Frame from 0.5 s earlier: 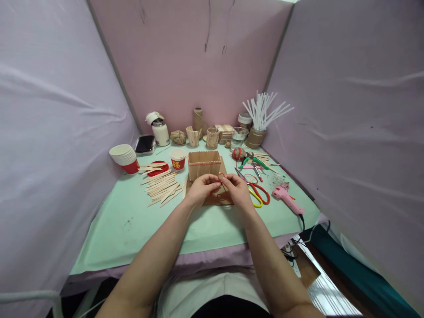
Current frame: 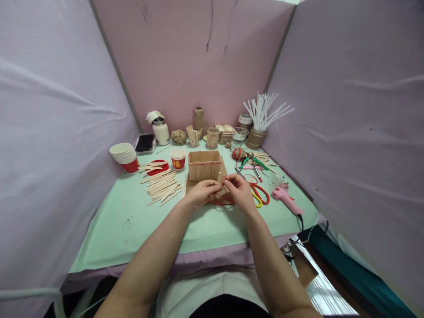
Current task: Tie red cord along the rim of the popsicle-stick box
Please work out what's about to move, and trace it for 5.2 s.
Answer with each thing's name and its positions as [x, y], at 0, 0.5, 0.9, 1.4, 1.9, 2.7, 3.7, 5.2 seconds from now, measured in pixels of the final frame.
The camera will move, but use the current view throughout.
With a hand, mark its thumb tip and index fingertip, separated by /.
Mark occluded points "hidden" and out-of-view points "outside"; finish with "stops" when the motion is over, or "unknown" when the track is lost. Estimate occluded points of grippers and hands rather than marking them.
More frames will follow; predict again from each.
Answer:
red cord: [223, 183] [222, 182] [225, 182] [224, 182] [223, 179] [224, 180] [231, 187] [226, 184]
left hand: [224, 185]/[221, 189] [222, 182]/[222, 182] [223, 183]/[225, 184] [224, 183]/[225, 184] [220, 181]/[223, 183] [223, 182]/[224, 181] [227, 187]/[227, 188] [224, 184]/[227, 185]
right hand: [225, 180]/[225, 181] [225, 184]/[222, 182] [229, 180]/[227, 182] [228, 180]/[229, 176] [226, 181]/[223, 178] [229, 181]/[226, 181] [241, 177]/[238, 181] [229, 181]/[229, 183]

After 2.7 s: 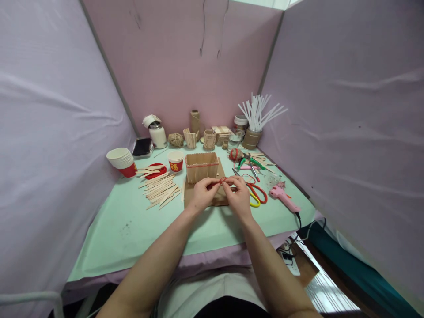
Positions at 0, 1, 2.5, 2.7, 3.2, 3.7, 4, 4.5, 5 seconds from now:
red cord: [221, 181] [228, 188] [224, 185] [225, 185] [223, 184] stops
right hand: [226, 182]/[224, 182] [238, 178]/[236, 181] [226, 182]/[227, 184] [227, 181]/[227, 184] [226, 181]/[225, 183] [227, 183]/[227, 184] [226, 183]/[223, 183] stops

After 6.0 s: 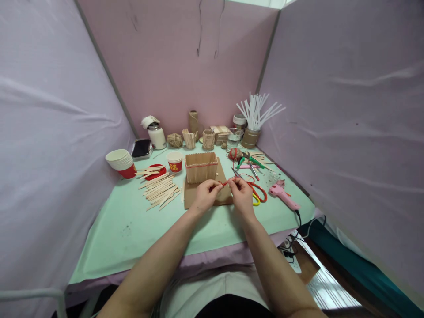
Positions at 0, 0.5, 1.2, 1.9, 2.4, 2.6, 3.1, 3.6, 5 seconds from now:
red cord: [225, 184] [226, 183] [227, 183] [192, 186] [189, 190] [189, 192] [198, 183] [209, 172] [223, 181]
ball of red cord: [235, 155] [235, 155] [235, 155] [235, 155] [235, 155] [235, 155] [230, 155] hidden [223, 152]
left hand: [223, 185]/[223, 189] [223, 184]/[224, 187] [223, 185]/[223, 187] [193, 187]/[191, 192] [185, 191]/[185, 197] [185, 194]/[186, 199] [189, 200]/[191, 205] [190, 201]/[193, 206] [221, 183]/[222, 184]
right hand: [230, 180]/[230, 183] [231, 178]/[231, 182] [235, 185]/[231, 189] [249, 152]/[249, 155] [210, 121]/[214, 128] [211, 102]/[215, 108] [238, 50]/[250, 54] unknown

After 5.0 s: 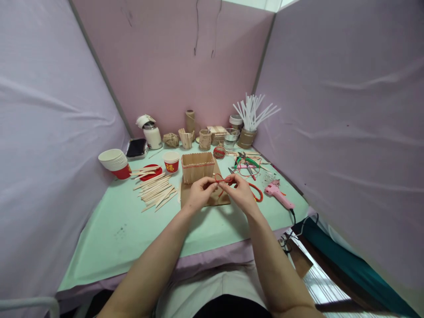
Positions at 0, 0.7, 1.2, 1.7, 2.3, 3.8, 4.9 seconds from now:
red cord: [220, 181] [221, 183] [220, 181] [229, 186] [220, 188] stops
right hand: [221, 183]/[225, 181] [225, 181]/[225, 184] [224, 179]/[226, 177] [239, 175]/[237, 178] [225, 185]/[220, 186] [225, 180]/[225, 186] [223, 181]/[223, 185]

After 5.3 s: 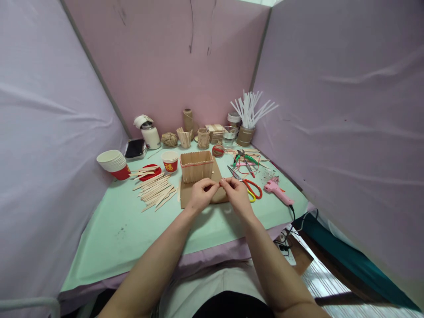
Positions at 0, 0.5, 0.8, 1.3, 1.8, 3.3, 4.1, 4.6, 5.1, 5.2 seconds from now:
right hand: [222, 179]/[220, 184] [223, 180]/[223, 180] [221, 181]/[218, 182] [221, 181]/[218, 182] [219, 182]/[218, 183] [224, 178]/[223, 179] [221, 181]/[222, 182] [222, 181]/[222, 182] [229, 178]/[230, 183] [232, 176]/[232, 181]

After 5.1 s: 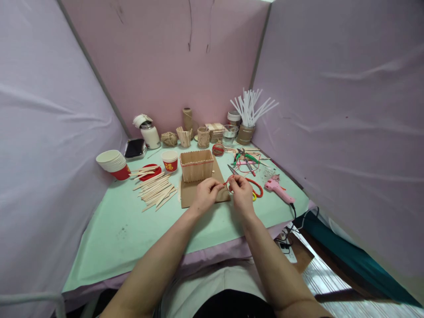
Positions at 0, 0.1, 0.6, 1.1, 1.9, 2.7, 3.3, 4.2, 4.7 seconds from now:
right hand: [230, 177]/[230, 182] [233, 175]/[233, 180] [233, 174]/[230, 176] [229, 178]/[230, 182] [230, 181]/[228, 184] [225, 186]/[221, 184] [228, 178]/[228, 182] [224, 181]/[225, 185] [224, 181]/[223, 184]

